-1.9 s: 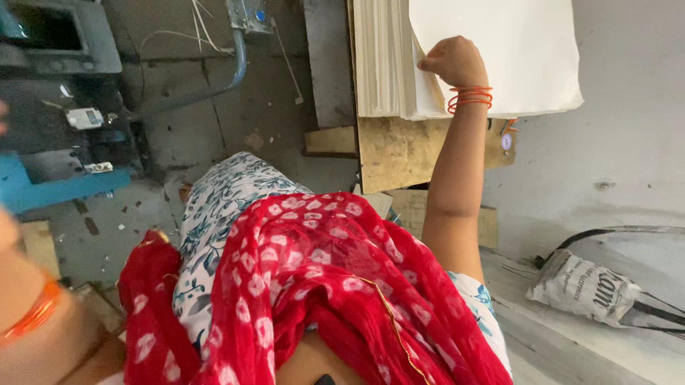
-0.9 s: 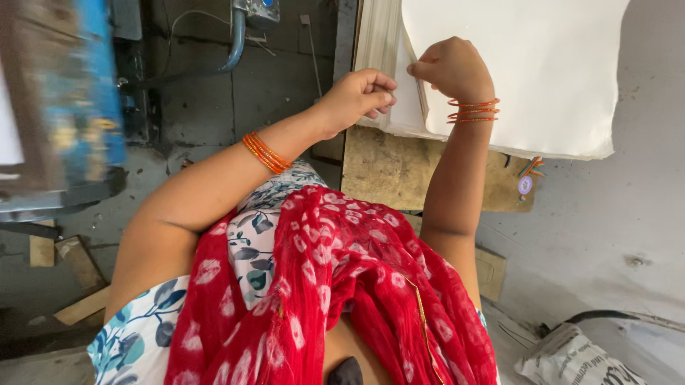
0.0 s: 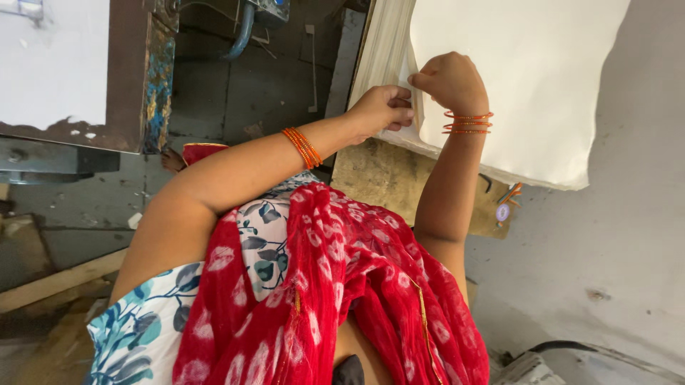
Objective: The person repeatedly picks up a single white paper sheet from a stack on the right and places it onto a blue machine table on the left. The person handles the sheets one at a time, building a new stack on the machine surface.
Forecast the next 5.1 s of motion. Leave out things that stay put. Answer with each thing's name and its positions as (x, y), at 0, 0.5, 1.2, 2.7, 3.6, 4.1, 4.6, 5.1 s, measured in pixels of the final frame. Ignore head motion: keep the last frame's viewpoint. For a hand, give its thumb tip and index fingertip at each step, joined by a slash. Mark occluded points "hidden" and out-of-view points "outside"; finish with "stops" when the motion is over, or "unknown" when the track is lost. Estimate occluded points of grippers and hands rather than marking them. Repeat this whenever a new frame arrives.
white paper sheet: (514, 64) (520, 41) (520, 17) outside outside outside hidden hidden
white paper sheet: hidden hidden hidden outside outside (570, 2) (528, 104) (542, 47)
left hand: (410, 111)/(412, 100) (408, 101)/(412, 92) (405, 97)/(401, 100) outside outside outside outside (438, 91)/(442, 88)
right hand: (414, 78)/(422, 82) (409, 67)/(422, 71) (411, 102)/(411, 100) (312, 52)/(325, 28) (301, 2)/outside (464, 67)/(483, 78) (453, 74)/(457, 78) (440, 60)/(453, 56)

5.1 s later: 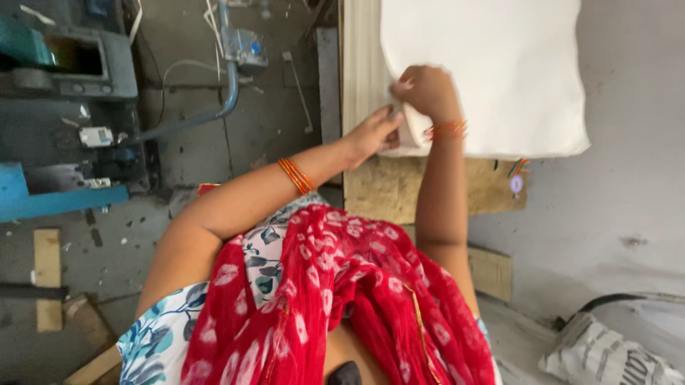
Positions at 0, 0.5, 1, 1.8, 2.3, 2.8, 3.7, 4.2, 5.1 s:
white paper sheet: (484, 59) (516, 30) (351, 40) outside outside hidden hidden hidden hidden
white paper sheet: hidden hidden (516, 0) (516, 0) (516, 0) outside (480, 52) (456, 43) outside
left hand: (398, 119)/(405, 112) (425, 135)/(429, 116) (204, 97)/(204, 75) outside outside unknown
right hand: (395, 90)/(407, 81) (442, 136)/(441, 127) (422, 164)/(427, 152) (196, 65)/(197, 43) (360, 33)/(369, 13) (408, 84)/(433, 79) (391, 95)/(398, 98) (420, 91)/(420, 89) (264, 44)/(268, 25)

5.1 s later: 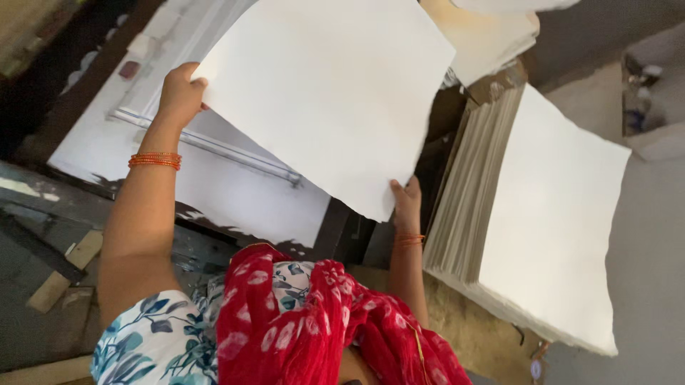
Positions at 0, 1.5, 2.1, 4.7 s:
white paper sheet: (554, 214) (554, 301) (546, 280) hidden
left hand: (206, 81)/(212, 74) (387, 205)/(393, 186) (467, 283)/(467, 279) (387, 193)/(394, 168)
right hand: (394, 181)/(400, 172) (483, 274)/(495, 276) (464, 262)/(480, 264) (477, 269)/(482, 269)

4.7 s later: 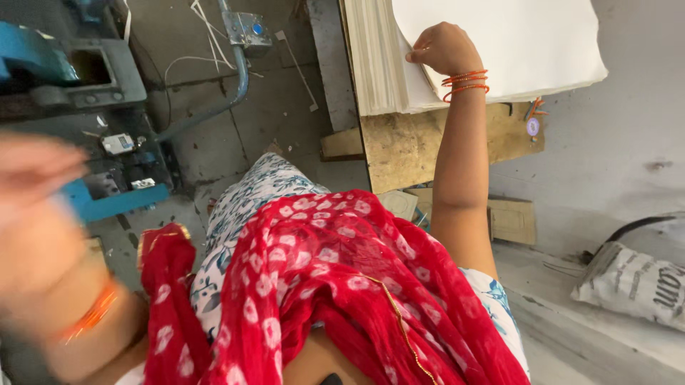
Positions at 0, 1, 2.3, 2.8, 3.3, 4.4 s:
white paper sheet: (503, 32) outside outside outside hidden hidden
white paper sheet: hidden outside outside outside outside (343, 14)
left hand: (57, 170)/(6, 121) (289, 93)/(299, 72) outside unknown
right hand: (411, 57)/(418, 50) (511, 112)/(531, 106) (223, 33)/(217, 16) (427, 26)/(449, 6) (426, 44)/(437, 39) (484, 137)/(489, 125)

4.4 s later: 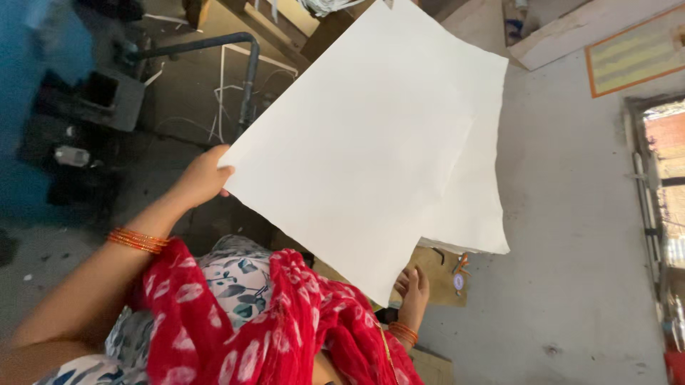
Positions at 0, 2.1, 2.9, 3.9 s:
white paper sheet: (353, 150) hidden hidden outside
white paper sheet: (476, 160) (450, 184) (438, 167) (183, 43)
right hand: (412, 268)/(416, 262) (395, 191)/(405, 189) (384, 181)/(391, 178) (306, 166)/(313, 153)

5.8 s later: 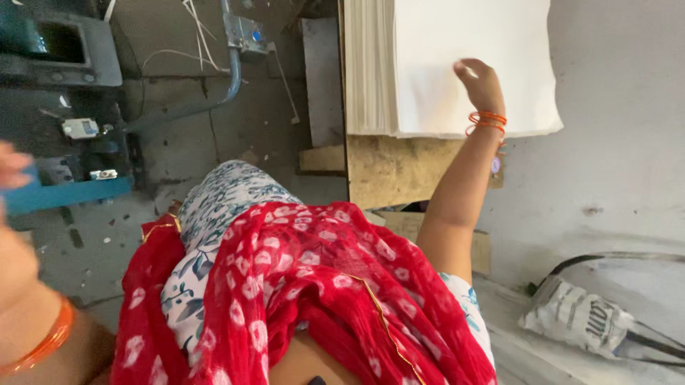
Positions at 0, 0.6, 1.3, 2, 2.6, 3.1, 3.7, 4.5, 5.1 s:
white paper sheet: (473, 53) (459, 35) (402, 55) (240, 71) (88, 122) (199, 92) (341, 36) outside outside
left hand: (19, 213)/outside (287, 150)/(290, 133) (319, 147)/(325, 138) (347, 96)/(354, 90) (350, 108)/(338, 85) (354, 89)/(359, 80) (242, 121)/(245, 104) outside outside
right hand: (458, 69)/(462, 65) (529, 96)/(537, 116) (338, 86)/(371, 82) (339, 89)/(367, 77) (365, 83)/(371, 72) (355, 69)/(363, 73) (437, 166)/(435, 157) outside (125, 46)/(128, 20)

